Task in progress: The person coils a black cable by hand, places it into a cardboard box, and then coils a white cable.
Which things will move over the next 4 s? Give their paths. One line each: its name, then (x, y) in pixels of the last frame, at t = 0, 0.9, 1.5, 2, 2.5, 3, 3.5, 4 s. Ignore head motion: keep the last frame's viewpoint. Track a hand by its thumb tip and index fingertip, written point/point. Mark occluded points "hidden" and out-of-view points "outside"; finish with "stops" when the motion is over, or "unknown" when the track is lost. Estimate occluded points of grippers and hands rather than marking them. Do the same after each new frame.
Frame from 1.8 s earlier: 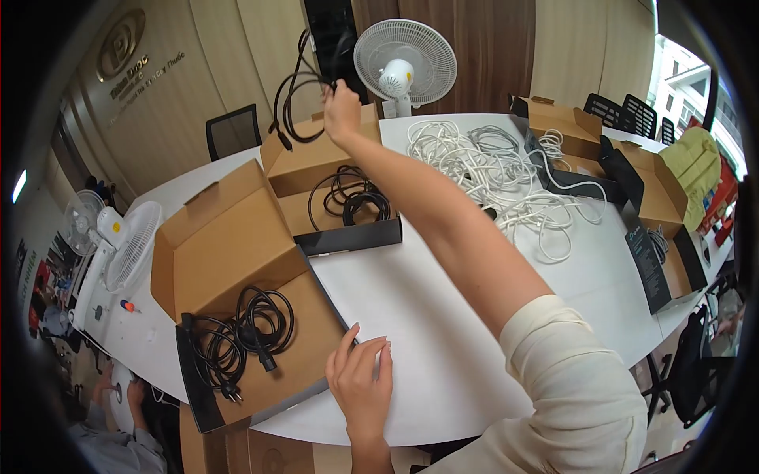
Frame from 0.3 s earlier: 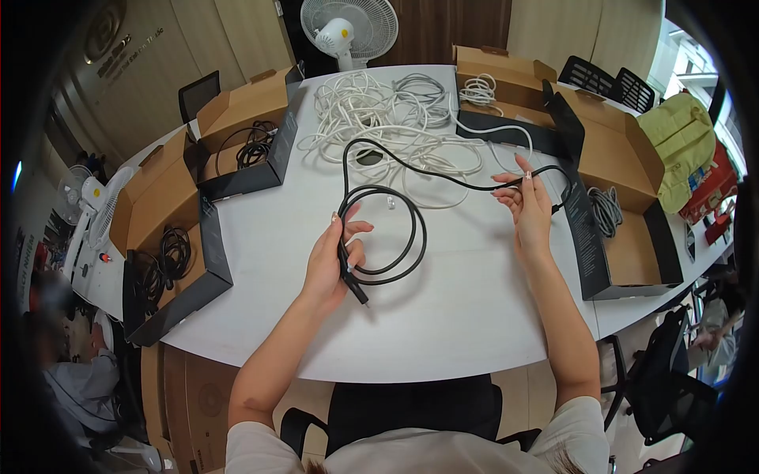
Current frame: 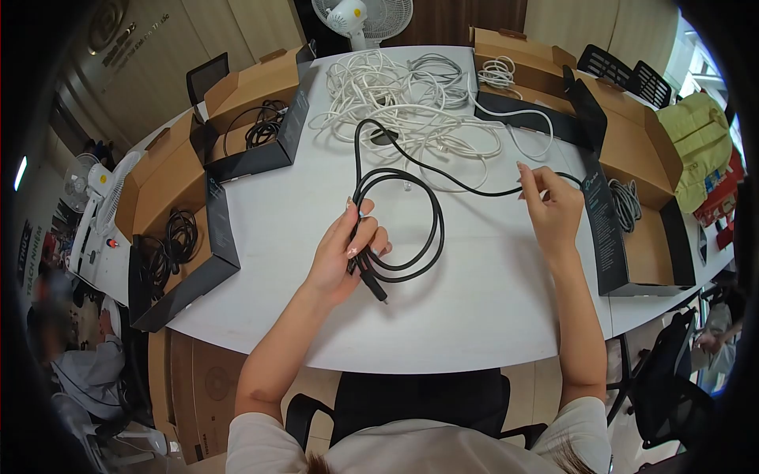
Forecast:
black HDMI cable: (398, 217) (125, 273) (245, 314) (273, 262) (375, 233) (360, 235) (353, 244) (348, 242)
left hand: (348, 197)/(368, 211) (137, 202)/(144, 204) (115, 323)/(134, 342) (271, 202)/(293, 203) (375, 203)/(391, 230) (313, 179)/(325, 198) (309, 175)/(324, 188) (302, 174)/(319, 184)
right hand: (519, 171)/(524, 180) (448, 299)/(478, 282) (476, 200)/(494, 188) (422, 335)/(388, 327) (449, 260)/(432, 284) (430, 264)/(412, 279) (412, 297)/(395, 275) (411, 305)/(393, 293)

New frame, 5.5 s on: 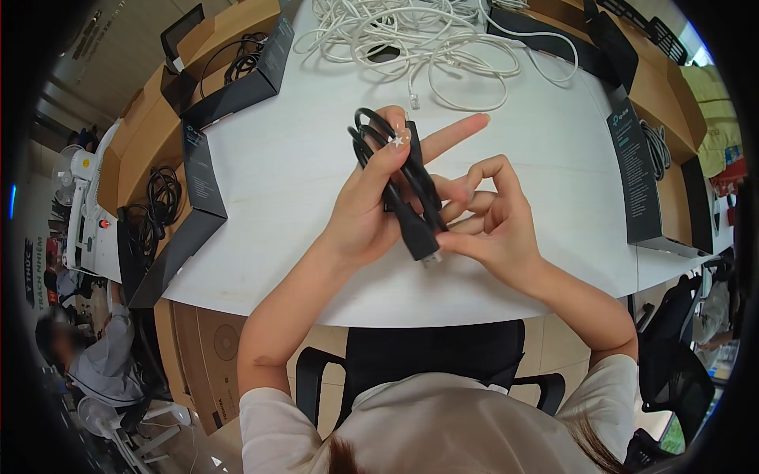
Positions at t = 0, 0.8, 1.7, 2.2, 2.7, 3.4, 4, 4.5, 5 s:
black HDMI cable: (397, 178) (416, 193) (431, 201) (460, 189) (461, 191) (461, 192) (469, 232) (473, 204) (423, 164)
left hand: (397, 133)/(406, 132) (462, 219)/(459, 153) (375, 202)/(402, 195) (430, 155)/(446, 149) (406, 127)/(445, 145) (365, 110)/(445, 142) (467, 223)/(469, 198) (464, 194)/(472, 163) (380, 123)/(402, 127)
right hand: (441, 230)/(461, 196) (464, 232)/(456, 205) (495, 146)/(467, 152) (505, 136)/(483, 136) (521, 123)/(481, 133) (550, 114)/(483, 127) (473, 198)/(441, 175) (521, 135)/(522, 114) (510, 138)/(516, 123)

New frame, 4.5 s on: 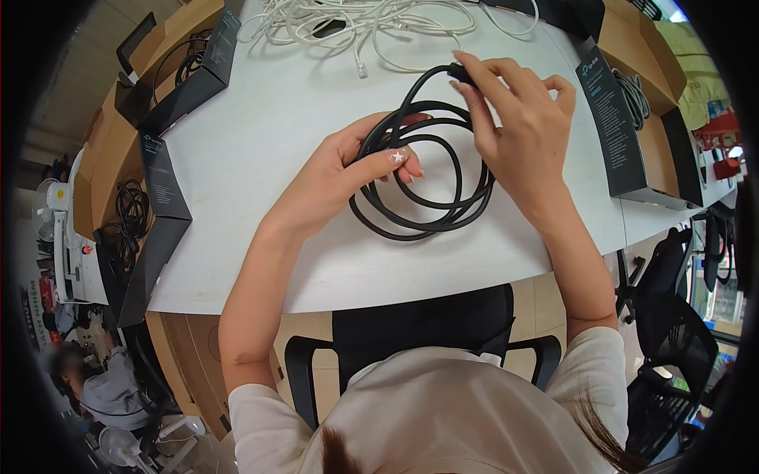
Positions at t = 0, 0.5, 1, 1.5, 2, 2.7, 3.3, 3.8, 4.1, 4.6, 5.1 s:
black HDMI cable: (421, 166) (357, 130) (404, 171) (387, 148) (362, 128) (324, 105) (355, 111) (298, 78) (343, 102) (376, 108) (326, 87)
left hand: (406, 156)/(418, 122) (303, 94)/(327, 94) (392, 151)/(414, 121) (345, 104)/(380, 103) (319, 102)/(348, 114) (307, 103)/(331, 91) (315, 101)/(333, 126) (311, 99)/(306, 113) (405, 176)/(364, 111) (369, 116)/(383, 135) (280, 93)/(311, 113)
right hand: (468, 85)/(466, 62) (456, 90)/(461, 72) (475, 73)/(482, 59) (441, 102)/(448, 84) (400, 195)/(397, 178) (343, 200)/(353, 180) (476, 180)/(467, 167) (376, 75)/(354, 102) (376, 82)/(369, 93) (419, 93)/(401, 68) (467, 76)/(439, 95)

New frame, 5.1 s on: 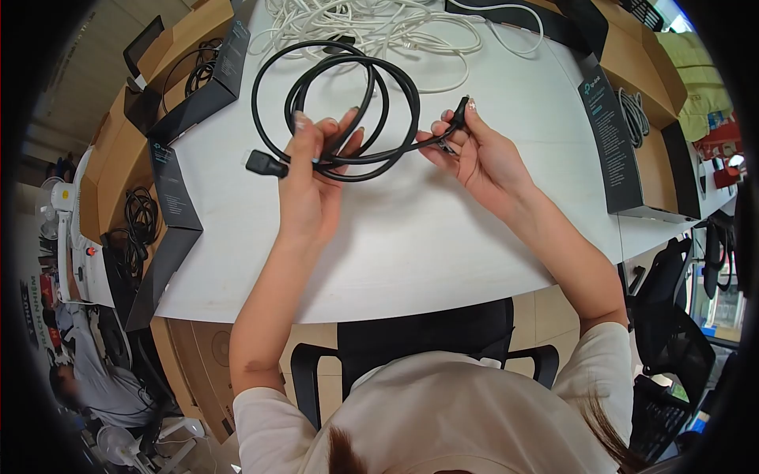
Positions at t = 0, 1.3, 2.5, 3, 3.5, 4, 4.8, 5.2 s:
black HDMI cable: (340, 113) (432, 192) (417, 160) (425, 158) (446, 207) (427, 173) (412, 171) (415, 160)
left hand: (297, 119)/(326, 138) (333, 120)/(389, 113) (409, 181)/(389, 145) (397, 167)/(391, 132) (382, 204)/(413, 179) (372, 158)/(382, 155) (398, 149)/(379, 149) (398, 145)/(393, 128)
right hand: (474, 102)/(447, 121) (421, 181)/(429, 156) (431, 130)/(452, 118) (454, 138)/(450, 109) (437, 114)/(414, 137) (441, 133)/(417, 125) (432, 130)/(419, 104) (435, 123)/(424, 97)

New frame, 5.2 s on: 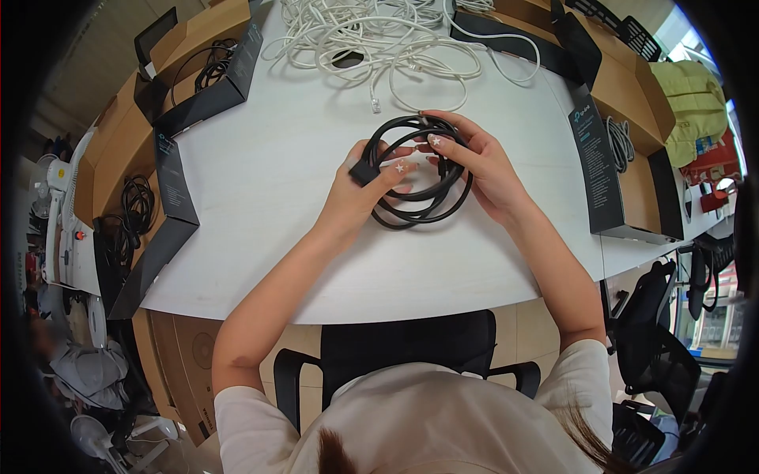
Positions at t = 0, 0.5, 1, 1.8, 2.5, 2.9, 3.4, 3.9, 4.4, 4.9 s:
black HDMI cable: (416, 171) (418, 168) (411, 168) (183, 39) (181, 92) stops
white network cable: (427, 78) (427, 78) (427, 78) (427, 78) (427, 78) (427, 78) (427, 78) (427, 78) (414, 143) (415, 164)
left hand: (401, 157)/(396, 142) (347, 129)/(400, 137) (415, 182)/(391, 141) (241, 242)/(229, 212) (238, 250)/(227, 219) (242, 249)/(231, 220) (253, 247)/(245, 224) (347, 197)/(342, 169) (381, 167)/(380, 141) (369, 156)/(371, 143)
right hand: (436, 139)/(426, 116) (475, 105)/(433, 118) (431, 138)/(425, 114) outside (185, 83)/(195, 70) (172, 63)/(188, 49) (425, 85)/(433, 80) (456, 115)/(460, 99) (393, 254)/(395, 243) (471, 105)/(471, 107)

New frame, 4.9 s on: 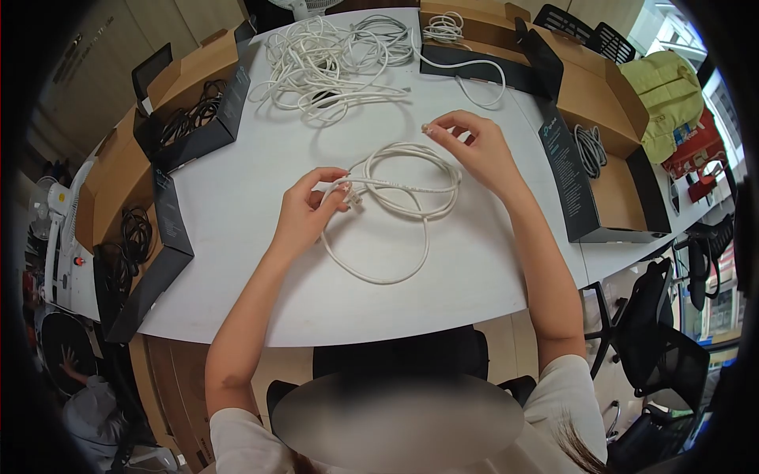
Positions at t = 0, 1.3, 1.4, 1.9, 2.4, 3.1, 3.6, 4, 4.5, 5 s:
white network cable: (397, 196) (425, 165) (417, 166) (389, 168) (407, 165) (382, 184) (442, 126) (442, 116) (369, 181) (362, 197)
left hand: (342, 189)/(344, 177) (338, 196)/(345, 182) (329, 191)/(337, 180) (386, 237)/(386, 206) (321, 171)/(331, 176) (286, 159)/(302, 150) (246, 160)/(241, 144) (386, 231)/(377, 191) (317, 161)/(355, 193) (302, 170)/(312, 219)
right hand: (426, 133)/(430, 135) (506, 92)/(490, 100) (490, 91)/(471, 105) (457, 112)/(430, 133) (485, 95)/(455, 109) (424, 172)/(426, 162) (497, 93)/(487, 89) (508, 98)/(490, 88) (421, 146)/(393, 146) (417, 148)/(385, 158)

